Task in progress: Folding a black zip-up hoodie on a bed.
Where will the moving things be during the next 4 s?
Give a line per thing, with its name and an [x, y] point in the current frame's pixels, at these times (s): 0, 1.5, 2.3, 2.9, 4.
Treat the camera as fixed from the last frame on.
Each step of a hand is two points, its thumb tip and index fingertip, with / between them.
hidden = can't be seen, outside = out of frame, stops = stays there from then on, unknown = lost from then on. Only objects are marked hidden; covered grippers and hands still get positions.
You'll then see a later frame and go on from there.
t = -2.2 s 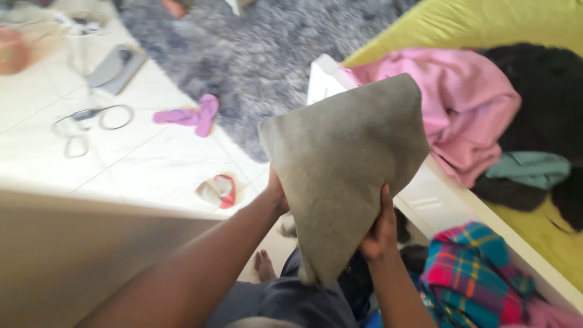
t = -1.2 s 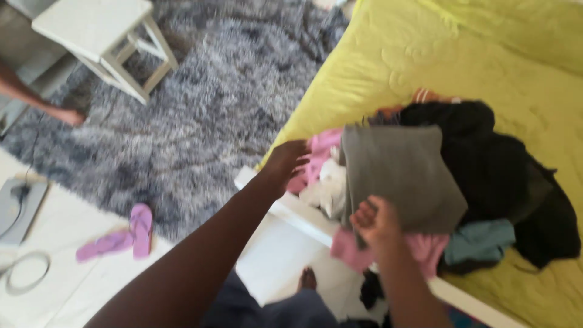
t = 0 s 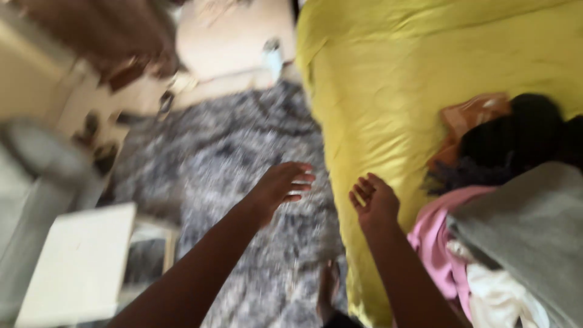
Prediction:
black zip-up hoodie: [506, 141] [506, 141] [537, 124] [525, 15] [393, 8]
left hand: [302, 165]/[310, 167] [427, 71]/[427, 82] [420, 57]/[417, 66] [452, 21]/[449, 32] outside
right hand: [371, 173]/[371, 173] [454, 121]/[454, 123] [490, 122]/[505, 131] [489, 13]/[487, 22] [416, 0]/[410, 15]

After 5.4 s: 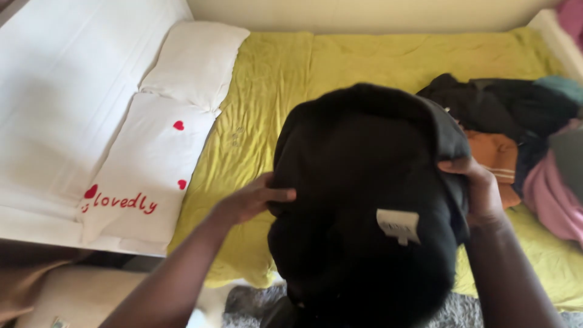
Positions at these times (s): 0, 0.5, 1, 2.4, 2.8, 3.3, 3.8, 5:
black zip-up hoodie: [366, 200] [342, 161] [338, 126] [329, 153] [324, 153] [324, 149] [324, 158] [339, 164]
left hand: [291, 185]/[301, 183] [291, 130]/[285, 126] [311, 115]/[303, 106] [296, 173]/[303, 177] [292, 173]/[304, 178] [287, 176]/[285, 162] [301, 202]/[305, 211] [330, 200]/[327, 204]
right hand: [445, 166]/[422, 148] [393, 131]/[389, 124] [361, 128]/[368, 117] [320, 191]/[322, 189] [309, 186]/[297, 185] [308, 191]/[306, 193] [315, 185]/[301, 193] [351, 195]/[356, 193]

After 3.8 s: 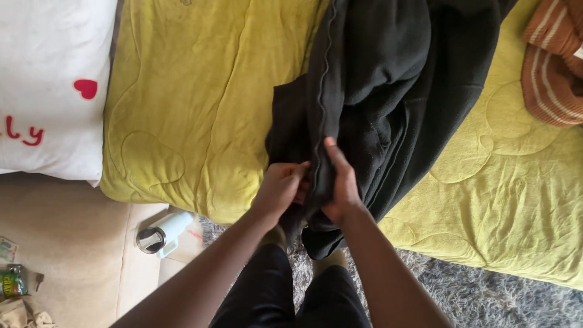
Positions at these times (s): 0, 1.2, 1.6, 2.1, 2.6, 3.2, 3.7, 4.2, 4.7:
black zip-up hoodie: [378, 96] [399, 107] [411, 109] [401, 113] [401, 126] [388, 129] [393, 119] [395, 89] [385, 89]
left hand: [307, 165]/[311, 179] [362, 165]/[352, 161] [341, 121]/[335, 110] [354, 168]/[352, 188] [328, 141]/[345, 155] [349, 176]/[351, 179] [324, 159]/[332, 158] [323, 132]/[334, 141] [399, 142]/[385, 131]
right hand: [340, 140]/[309, 147] [406, 166]/[416, 159] [385, 162]/[402, 142] [370, 139]/[381, 129] [377, 212]/[377, 197] [407, 192]/[385, 183] [420, 198]/[425, 188] [432, 134]/[444, 125] [357, 197]/[357, 186]

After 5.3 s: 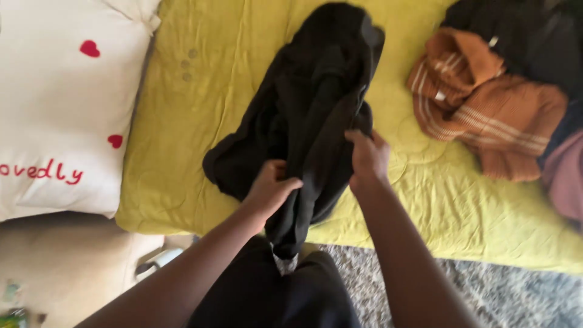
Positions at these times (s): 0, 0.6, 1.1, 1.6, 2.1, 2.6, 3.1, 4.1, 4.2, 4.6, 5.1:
black zip-up hoodie: [305, 123] [278, 138] [248, 115] [294, 123] [330, 137] [342, 163] [330, 160] [328, 160] [319, 182] [328, 175] [287, 162]
left hand: [304, 180]/[297, 173] [311, 114]/[308, 124] [341, 204]/[341, 194] [255, 81]/[301, 23] [312, 86]/[348, 77] [330, 168]/[379, 126] [354, 110]/[403, 55] [339, 132]/[385, 132] [318, 179]/[373, 196] [331, 145]/[379, 86] [299, 62]/[312, 46]
right hand: [348, 131]/[346, 125] [349, 178]/[357, 169] [290, 87]/[306, 80] [309, 67]/[327, 51] [363, 102]/[376, 88] [398, 90]/[415, 67] [380, 86]/[401, 60] [391, 121]/[437, 83] [383, 132]/[437, 90] [367, 121]/[386, 95] [288, 79]/[290, 61]

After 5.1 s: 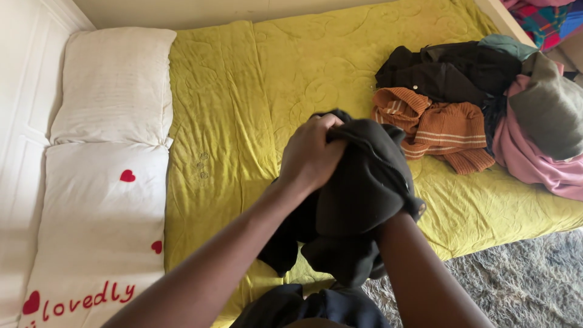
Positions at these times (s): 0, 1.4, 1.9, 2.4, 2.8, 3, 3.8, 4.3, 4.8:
black zip-up hoodie: [351, 196] [316, 192] [256, 182] [252, 159] [302, 189] [279, 166] [254, 135] [244, 136] [257, 127]
left hand: [342, 137]/[342, 128] [341, 181]/[327, 147] [232, 145]/[251, 138] [193, 135]/[215, 120] [253, 163]/[265, 166] [249, 118]/[268, 112] [180, 71]/[226, 59] [168, 91]/[204, 72] [183, 88]/[219, 68]
right hand: [336, 148]/[331, 139] [346, 145]/[348, 144] [291, 161]/[275, 156] [303, 177]/[302, 157] [269, 184]/[265, 158] [292, 178]/[285, 153] [297, 192]/[290, 178] [278, 190]/[272, 161] [274, 200]/[286, 153]

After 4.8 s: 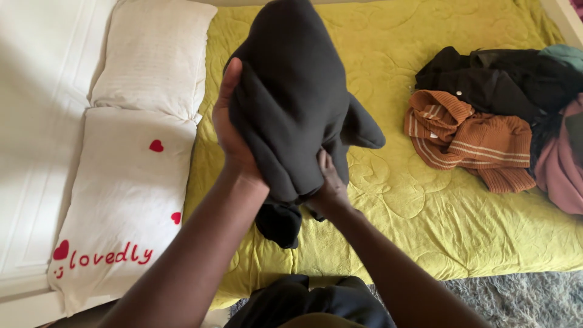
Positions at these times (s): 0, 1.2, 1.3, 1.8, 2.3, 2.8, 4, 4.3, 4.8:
black zip-up hoodie: [296, 114] [323, 178] [322, 179] [329, 152] [352, 146] [285, 132] [325, 139] [305, 164] [253, 123]
left hand: [234, 64]/[273, 48] [346, 167]/[320, 153] [347, 167]/[332, 158] [368, 151]/[350, 121] [296, 120]/[308, 104] [255, 61]/[283, 61] [274, 77]/[268, 77] [300, 143]/[287, 115] [185, 35]/[231, 32]
right hand: [298, 190]/[317, 144] [370, 108]/[352, 119] [377, 105]/[359, 114] [399, 92]/[384, 92] [445, 83]/[438, 82] [333, 148]/[335, 143] [396, 99]/[384, 99] [347, 99]/[318, 105] [320, 173]/[330, 167]

